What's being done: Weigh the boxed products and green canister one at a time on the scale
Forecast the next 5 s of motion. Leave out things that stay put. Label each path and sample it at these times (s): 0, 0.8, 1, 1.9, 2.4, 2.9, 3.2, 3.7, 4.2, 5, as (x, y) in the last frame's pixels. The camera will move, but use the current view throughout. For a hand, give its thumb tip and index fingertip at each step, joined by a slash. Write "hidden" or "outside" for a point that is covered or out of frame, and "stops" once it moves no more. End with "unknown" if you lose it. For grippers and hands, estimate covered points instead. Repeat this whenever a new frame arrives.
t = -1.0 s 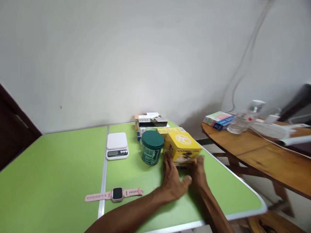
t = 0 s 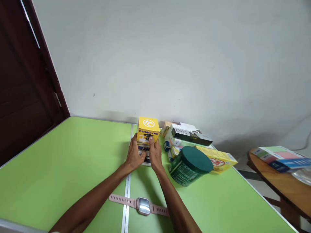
upright yellow COME ON box: (148, 133) (147, 134) (147, 134) (112, 127) (101, 118) stops
green canister: (190, 166) (190, 166) (190, 166) (190, 166) (190, 166) (190, 166) (190, 166) (188, 166) (150, 133) (145, 134)
left hand: (144, 153)/(138, 133) (120, 154)/(118, 139) (121, 153)/(118, 140) (113, 134)/(106, 127) (105, 124)/(99, 119) (105, 122)/(92, 115) (146, 147)/(135, 130) (192, 180)/(177, 155) (153, 142)/(144, 129) (120, 142)/(115, 137)
right hand: (152, 137)/(149, 135) (160, 159)/(163, 154) (160, 159)/(160, 153) (111, 130)/(113, 129) (98, 125)/(102, 121) (133, 161)/(131, 152) (226, 182)/(213, 176) (205, 172)/(191, 162) (162, 135)/(153, 133) (168, 152)/(163, 148)

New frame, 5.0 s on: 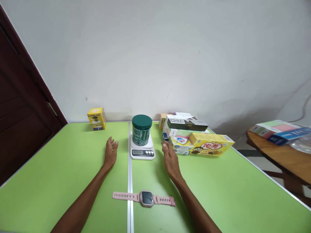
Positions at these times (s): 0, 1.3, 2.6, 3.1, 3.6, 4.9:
green canister: (141, 130) (115, 124) (110, 118) stops
small white and yellow soap box: (180, 144) (180, 144) (180, 144) (181, 144) (181, 145) (148, 136)
left hand: (118, 141)/(113, 138) (118, 131)/(109, 122) (125, 131)/(113, 120) (178, 146)/(169, 136) unknown

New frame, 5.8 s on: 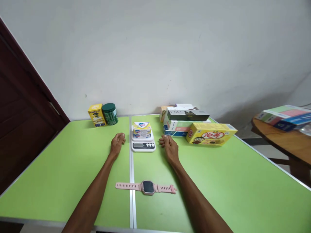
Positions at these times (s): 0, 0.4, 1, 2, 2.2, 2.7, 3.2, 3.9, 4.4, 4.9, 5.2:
small white and yellow soap box: (142, 130) (142, 130) (129, 129) (94, 128) stops
wide yellow snack box: (211, 134) (211, 134) (211, 134) (211, 134) (211, 134) (211, 134) (207, 136) (145, 126) (146, 127) (146, 128) (138, 125)
left hand: (124, 134)/(124, 135) (137, 137)/(130, 126) (126, 137)/(124, 130) (93, 133)/(89, 129) (91, 135)/(84, 131) (163, 144)/(157, 131) (210, 149)/(186, 127) (139, 140)/(131, 124) (123, 140)/(115, 129) (133, 142)/(124, 128) (129, 139)/(122, 127)
right hand: (165, 134)/(161, 139) (147, 135)/(153, 124) (130, 134)/(133, 128) (95, 131)/(98, 124) (110, 137)/(111, 129) (250, 139)/(242, 139) (239, 136)/(218, 135) (157, 126)/(152, 124) (167, 131)/(161, 130) (146, 129)/(151, 121) (139, 130)/(141, 123)

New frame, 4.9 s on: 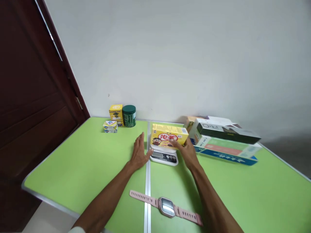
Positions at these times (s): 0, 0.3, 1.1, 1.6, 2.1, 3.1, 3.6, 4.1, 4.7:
wide yellow snack box: (169, 137) (160, 132) (129, 125) (127, 124) stops
long black and white box: (227, 133) (227, 133) (227, 133) (227, 133) (227, 133) (209, 128) (163, 140) stops
left hand: (152, 149)/(143, 132) (148, 145)/(142, 131) (115, 128)/(103, 123) (114, 127)/(103, 123) (121, 132)/(106, 125) (198, 129)/(184, 120) (152, 144)/(147, 136) (136, 137)/(133, 133) (154, 147)/(146, 136)
right hand: (170, 138)/(175, 130) (162, 138)/(164, 131) (131, 128)/(135, 125) (131, 129)/(137, 123) (266, 162)/(274, 161) (239, 140)/(232, 131) (179, 148)/(176, 142) (192, 150)/(186, 152) (180, 148)/(178, 140)

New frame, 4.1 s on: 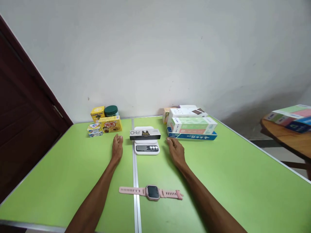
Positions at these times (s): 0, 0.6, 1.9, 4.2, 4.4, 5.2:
long black and white box: (145, 134) (146, 134) (102, 135) stops
light green toothpaste box: (193, 124) (193, 124) (193, 124) (193, 124) (193, 124) (102, 131)
left hand: (120, 136)/(118, 133) (137, 142)/(130, 133) (100, 138)/(88, 132) (118, 136)/(113, 132) (125, 137)/(117, 131) (93, 134)/(89, 131)
right hand: (168, 137)/(166, 141) (158, 138)/(158, 132) (109, 142)/(113, 132) unknown

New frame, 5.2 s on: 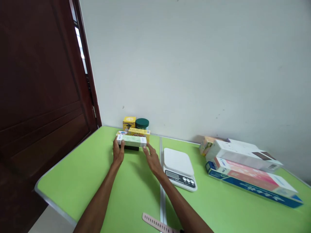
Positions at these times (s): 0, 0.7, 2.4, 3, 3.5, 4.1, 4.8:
pink toothpaste box: (253, 177) (253, 177) (248, 173) (180, 158) (180, 159) (180, 159) (163, 145)
left hand: (123, 140)/(119, 136) (120, 141)/(116, 138) (230, 169)/(211, 156) (161, 156)/(156, 149) (154, 152)/(152, 150) (160, 156)/(155, 149) (149, 151)/(144, 139)
right hand: (145, 146)/(144, 142) (135, 144)/(137, 138) (308, 194)/(279, 180) (212, 172)/(203, 166) (214, 177)/(203, 175) (210, 177)/(203, 169) (182, 157)/(176, 149)

